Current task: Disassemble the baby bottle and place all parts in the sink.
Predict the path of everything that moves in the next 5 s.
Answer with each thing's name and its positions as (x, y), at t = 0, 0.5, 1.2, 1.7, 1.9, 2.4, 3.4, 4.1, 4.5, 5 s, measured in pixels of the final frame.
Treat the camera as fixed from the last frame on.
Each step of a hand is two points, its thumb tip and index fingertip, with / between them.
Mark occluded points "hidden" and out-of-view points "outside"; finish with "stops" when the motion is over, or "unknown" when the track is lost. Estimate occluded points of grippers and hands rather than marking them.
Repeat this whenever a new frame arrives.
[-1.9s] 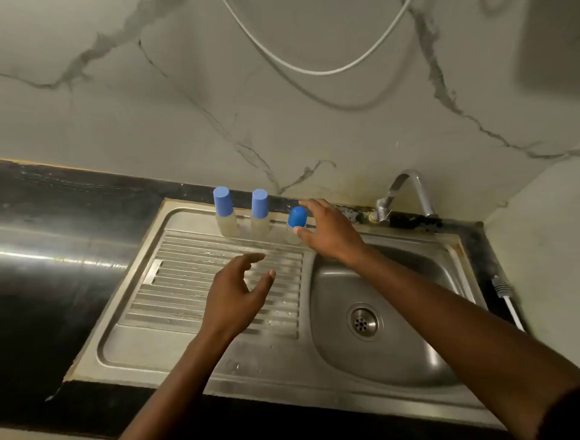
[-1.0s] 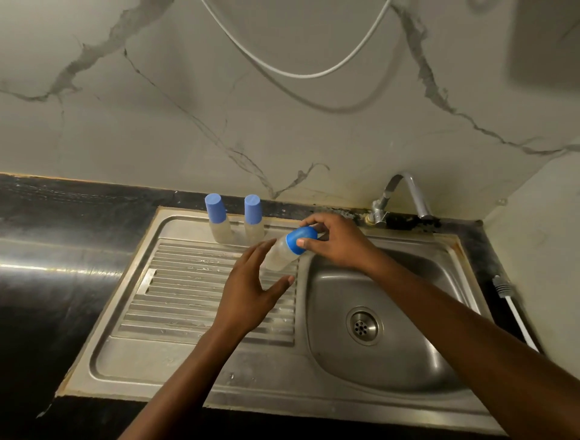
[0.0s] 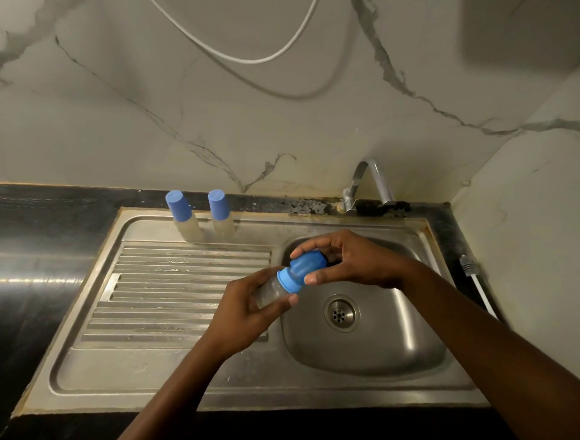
dark blue dome cap: (309, 263) (319, 265) (306, 277) stops
clear baby bottle body: (269, 292) (264, 286) (262, 277) (269, 287) (274, 296) (288, 305) (299, 322) (307, 326) (310, 326) (317, 310)
bright blue screw ring: (288, 280) (278, 273) (273, 263) (286, 276) (294, 290) (309, 297) (323, 303) (331, 309) (341, 306) (357, 294)
clear silicone nipple: hidden (288, 264) (282, 255) hidden hidden hidden (336, 296) (347, 299) (355, 296) (372, 291)
left hand: (294, 293)/(289, 269) (285, 284)/(278, 269) (281, 271)/(272, 260) (294, 295)/(278, 272) (298, 308)/(279, 284) (317, 325)/(297, 295) (325, 326)/(306, 301) (328, 328)/(324, 294) (330, 326)/(329, 299) (334, 318)/(321, 296)
right hand: (308, 276)/(294, 253) (315, 277)/(312, 259) (311, 281)/(307, 273) (283, 257)/(281, 270) (281, 275)/(281, 281) (303, 297)/(300, 292) (330, 314)/(315, 287) (339, 307)/(323, 270) (348, 319)/(329, 291) (360, 305)/(349, 278)

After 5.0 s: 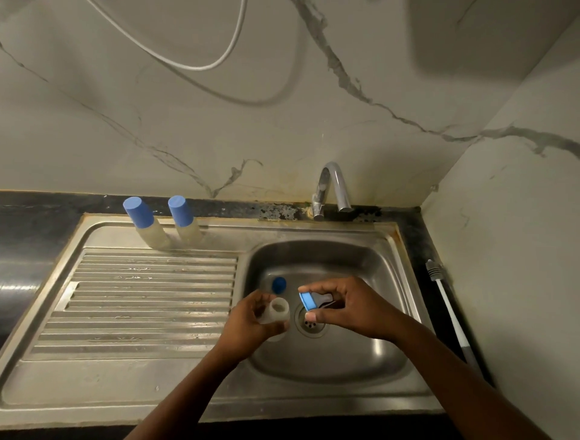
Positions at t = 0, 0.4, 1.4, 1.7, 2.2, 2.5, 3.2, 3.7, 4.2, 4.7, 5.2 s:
clear baby bottle body: (275, 317) (280, 305) hidden hidden hidden hidden hidden hidden (279, 307) stops
bright blue screw ring: (307, 301) (324, 306) (332, 285) (321, 282) (309, 287) (311, 287) (302, 277) (318, 271) (293, 329) (280, 335) (278, 338)
clear silicone nipple: (323, 298) (341, 302) (349, 282) (339, 281) (326, 285) (327, 286) (314, 273) (296, 282) (262, 314) (256, 326) (268, 323)
left hand: (290, 325)/(278, 303) (289, 315)/(279, 291) (310, 283)/(312, 280) (311, 286)/(323, 282) (300, 285)/(313, 286) (301, 284)/(314, 293) (296, 279)/(309, 279) (283, 283)/(294, 287) (256, 315)/(265, 318) (248, 330)/(257, 331) (260, 328)/(268, 330)
right hand: (309, 313)/(301, 285) (323, 317)/(319, 291) (330, 299)/(341, 281) (321, 294)/(326, 282) (316, 297)/(312, 282) (313, 300)/(317, 283) (308, 290)/(307, 271) (314, 284)/(319, 252) (284, 345)/(290, 322) (283, 345)/(281, 330) (285, 311)/(282, 319)

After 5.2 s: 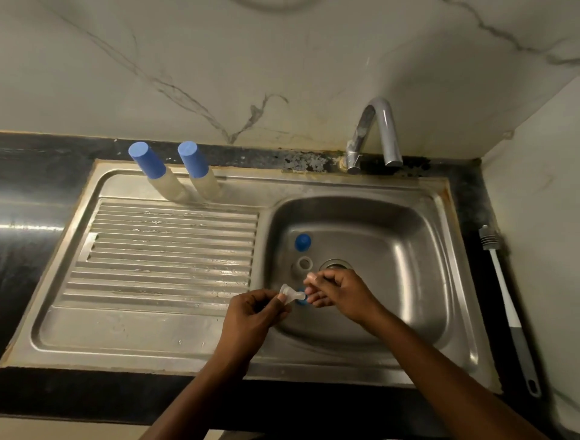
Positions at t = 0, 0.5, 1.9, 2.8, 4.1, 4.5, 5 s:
clear silicone nipple: (291, 294) (306, 306) hidden (306, 321) stops
light blue tall cap: (192, 158) (192, 158) (192, 158) (197, 161) (329, 239) (339, 233) (332, 243)
yellowish clear baby bottle body: (206, 185) (206, 185) (206, 185) (201, 195) (285, 276) (283, 293) (278, 304)
light blue screw ring: hidden hidden hidden hidden (304, 264) (297, 271) (294, 281)
clear silicone nipple: hidden hidden hidden hidden (311, 255) (303, 257) (299, 267)
left hand: (282, 295)/(291, 298) (279, 297)/(283, 294) (198, 225)/(202, 224) (175, 221)/(169, 209) (309, 277)/(306, 254) (303, 285)/(295, 266) (300, 294)/(288, 276)
right hand: (310, 277)/(306, 284) (309, 308)/(308, 304) (214, 189)/(216, 186) (186, 167)/(196, 145) (339, 242)/(325, 218) (336, 241)/(337, 225) (336, 244)/(331, 235)

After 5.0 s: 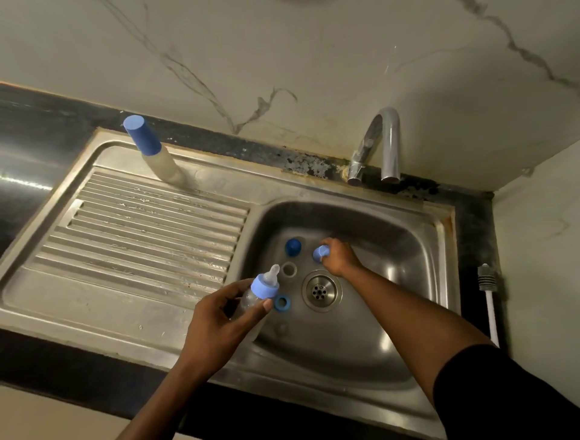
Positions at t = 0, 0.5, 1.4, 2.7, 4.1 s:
yellowish clear baby bottle body: (249, 307) (257, 299) (283, 310) (316, 321) (346, 294)
light blue screw ring: (265, 287) (276, 284) (304, 312) (357, 329) (384, 296)
clear silicone nipple: (273, 273) (287, 272) (326, 300) hidden (394, 297)
left hand: (267, 302)/(261, 280) (279, 301)/(271, 278) (304, 340)/(301, 300) (332, 344)/(332, 311) (358, 311)/(347, 283)
right hand: (325, 255)/(323, 245) (308, 240)/(312, 233) (296, 304)/(303, 308) (362, 331)/(340, 331) (372, 307)/(380, 279)

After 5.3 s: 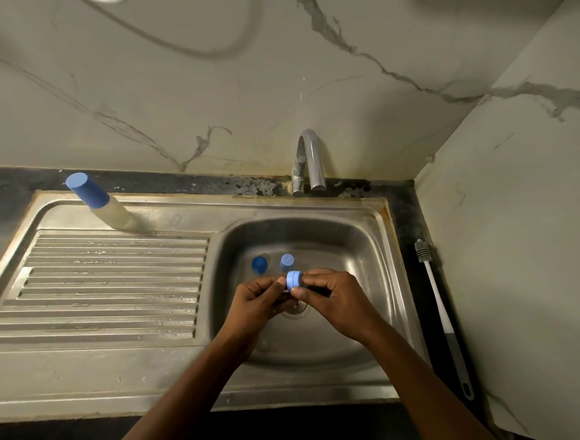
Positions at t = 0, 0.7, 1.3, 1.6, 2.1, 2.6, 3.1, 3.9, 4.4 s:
light blue screw ring: (294, 280) (301, 280) (296, 322) (292, 328) stops
clear silicone nipple: (284, 281) (287, 281) (262, 307) (261, 316) (268, 318) (271, 313) (288, 344) (293, 348) (293, 348)
left hand: (281, 276)/(297, 276) (282, 281)/(291, 283) (257, 305)/(262, 308) (251, 313)/(258, 315) (260, 316)/(265, 317) (264, 315)/(268, 315) (239, 321)/(242, 319) (200, 304)/(205, 302) (112, 268)/(117, 266)
right hand: (296, 287)/(292, 273) (301, 288)/(313, 278) (294, 329)/(293, 314) (304, 333)/(301, 335) (298, 314)/(296, 315) (269, 316)/(275, 313) (292, 344)/(289, 341) (259, 283)/(254, 279) (119, 238)/(121, 223)

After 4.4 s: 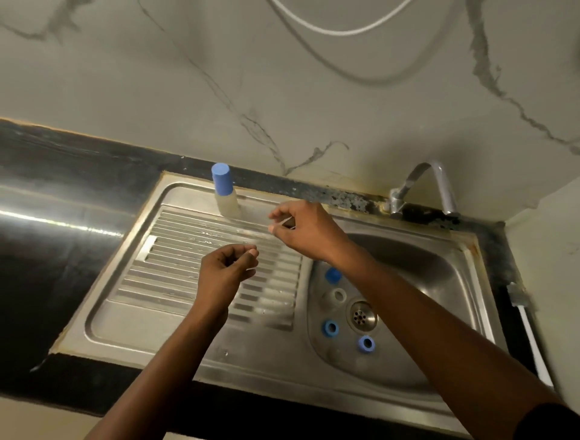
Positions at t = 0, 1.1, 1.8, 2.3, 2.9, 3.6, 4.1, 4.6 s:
light blue tall cap: (222, 178) (258, 198) (371, 267) (414, 282) (422, 288) (412, 291) hidden hidden
baby bottle with light blue ring and nipple: (227, 204) (243, 225) (329, 282) (353, 303) (359, 308) (361, 322) (374, 315) (380, 309)
left hand: (254, 251)/(256, 250) (246, 235)/(231, 213) (372, 293)/(356, 263) (403, 312)/(396, 290) (408, 312)/(395, 295) (414, 324)/(396, 306) (430, 323)/(413, 301) (431, 333)/(414, 300)
right hand: (270, 226)/(268, 214) (252, 195)/(259, 178) (383, 262)/(383, 253) (439, 290)/(424, 264) (430, 293)/(430, 294) (424, 299)/(413, 281) (425, 275)/(417, 291) (419, 294)/(421, 306)

